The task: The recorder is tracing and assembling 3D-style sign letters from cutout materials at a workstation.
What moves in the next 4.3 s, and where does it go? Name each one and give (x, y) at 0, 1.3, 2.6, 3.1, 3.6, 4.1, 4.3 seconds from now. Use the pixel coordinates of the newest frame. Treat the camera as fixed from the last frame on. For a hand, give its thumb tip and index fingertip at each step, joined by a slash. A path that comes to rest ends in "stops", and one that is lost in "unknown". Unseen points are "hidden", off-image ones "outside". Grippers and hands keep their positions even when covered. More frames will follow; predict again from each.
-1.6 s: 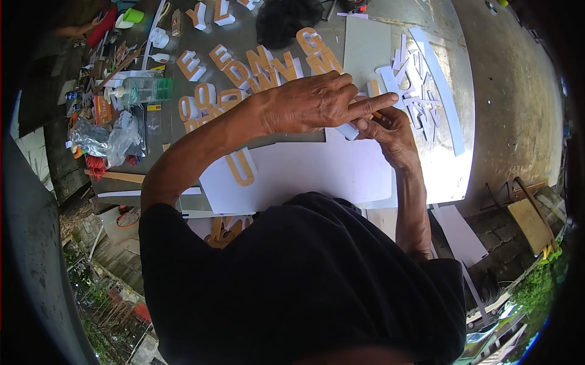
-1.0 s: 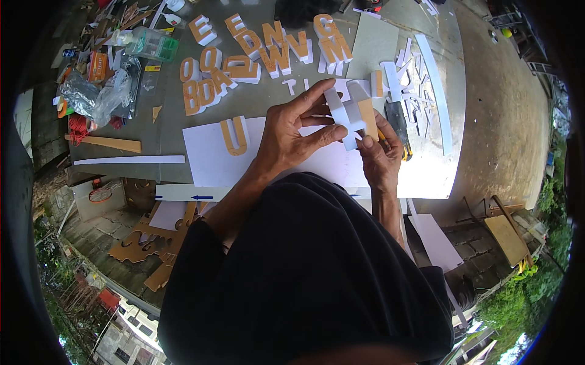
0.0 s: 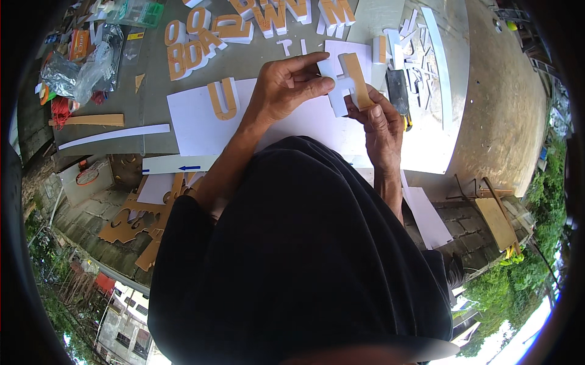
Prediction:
3D letter H, white with brown strip: (351, 84) (346, 103) (366, 100) (357, 100) (373, 102) stops
flat white H cutout: (336, 85) (329, 101) (325, 99) (325, 99) (321, 98) stops
short yellow pencil: hidden hidden hidden hidden (380, 119) (347, 130) (332, 112)
left hand: (332, 86)/(326, 59) (325, 100)/(327, 82) (316, 91)/(321, 83) (316, 91)/(322, 83) (311, 87)/(317, 81) (307, 90)/(313, 82) (310, 96)/(316, 78)
right hand: (368, 105)/(360, 87) (336, 114)/(345, 104) (357, 114)/(363, 108) (350, 114)/(357, 107) (360, 123)/(378, 111) (335, 124)/(333, 117) (328, 112)/(323, 107)

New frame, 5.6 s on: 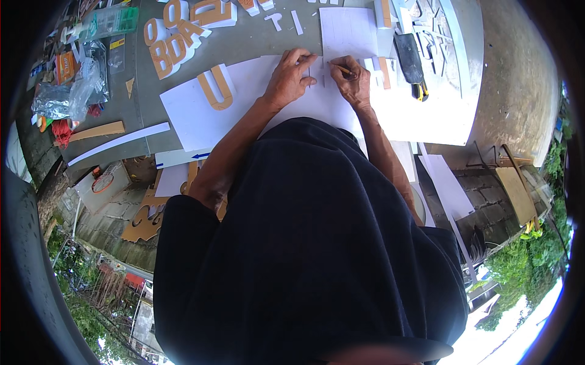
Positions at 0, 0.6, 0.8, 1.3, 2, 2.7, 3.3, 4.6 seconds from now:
3D letter H, white with brown strip: (378, 73) (378, 73) (378, 73) (378, 73) (378, 73) (378, 73) (378, 73) (394, 70)
short yellow pencil: (342, 68) (361, 85) (368, 84) (386, 81) (340, 76) (341, 76) (347, 83) (392, 71)
left hand: (314, 81)/(317, 58) (315, 82)/(317, 56) (323, 84)/(321, 50) (341, 91)/(343, 46) (315, 91)/(316, 61) (316, 90)/(317, 62) (318, 91)/(317, 60) (361, 88)/(372, 50)
right hand: (333, 67)/(334, 63) (356, 80)/(357, 77) (397, 78)/(396, 74) (386, 85)/(384, 80) (333, 72)/(335, 67) (333, 72)/(334, 69) (345, 85)/(346, 80) (384, 68)/(383, 65)

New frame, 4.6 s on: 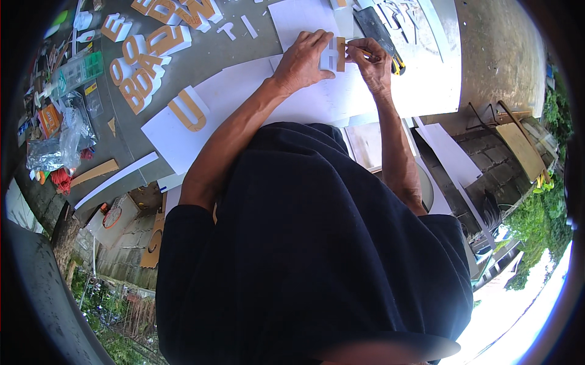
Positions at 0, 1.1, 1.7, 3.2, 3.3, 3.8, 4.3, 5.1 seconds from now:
3D letter H, white with brown strip: (335, 55) (334, 54) (332, 55) (278, 60) (275, 58) (237, 7) hidden hidden
short yellow pencil: (360, 50) (359, 51) (369, 52) hidden (307, 46) hidden hidden hidden
left hand: (331, 76)/(333, 34) (331, 76)/(333, 34) (330, 74)/(330, 34) (280, 79)/(268, 50) (280, 71)/(269, 49) (270, 24)/(247, 14) outside outside
right hand: (350, 49)/(349, 46) (350, 49)/(349, 46) (369, 52)/(363, 49) (283, 75)/(298, 50) (282, 75)/(296, 47) (270, 37)/outside unknown

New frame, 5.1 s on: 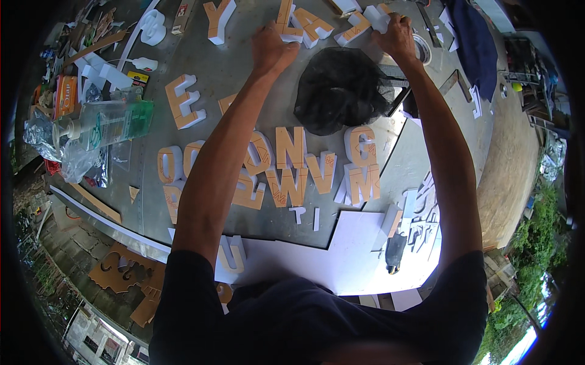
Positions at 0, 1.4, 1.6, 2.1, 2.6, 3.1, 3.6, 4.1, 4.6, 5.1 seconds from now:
short yellow pencil: hidden hidden hidden (418, 168) (395, 233) (375, 272) (379, 273) hidden hidden hidden
3D letter I, white with brown face: hidden hidden hidden (395, 183) (360, 263) (359, 264) (360, 268) (360, 277) (359, 279) (355, 275)
flat white I cutout strip: (292, 38) hidden hidden (367, 197) (354, 258) (347, 260) hidden hidden hidden hidden
left hand: (297, 42)/(280, 25) (283, 9)/outside (302, 2)/outside (374, 183)/(384, 175) (358, 256)/(365, 248) (352, 259)/(357, 248) (354, 265)/(362, 248) (354, 278)/(365, 258) (354, 278)/(363, 261) (350, 274)/(359, 256)
right hand: (374, 32)/(393, 16) outside outside (378, 199)/(401, 164) (356, 282)/(365, 253) (354, 280)/(362, 272) (361, 281)/(364, 276) (361, 287)/(362, 277) (362, 288)/(361, 274) (358, 285)/(356, 274)

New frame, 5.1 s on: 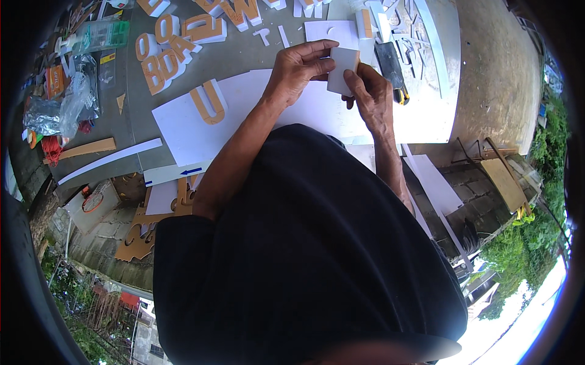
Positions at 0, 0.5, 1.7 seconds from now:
short yellow pencil: hidden (358, 72) (365, 95)
3D letter I, white with brown face: (343, 70) (337, 78) (350, 90)
left hand: (333, 63)/(335, 44) (319, 61)/(327, 53) (340, 90)/(346, 75)
right hand: (347, 71)/(345, 72) (341, 80)/(347, 76) (356, 91)/(362, 86)

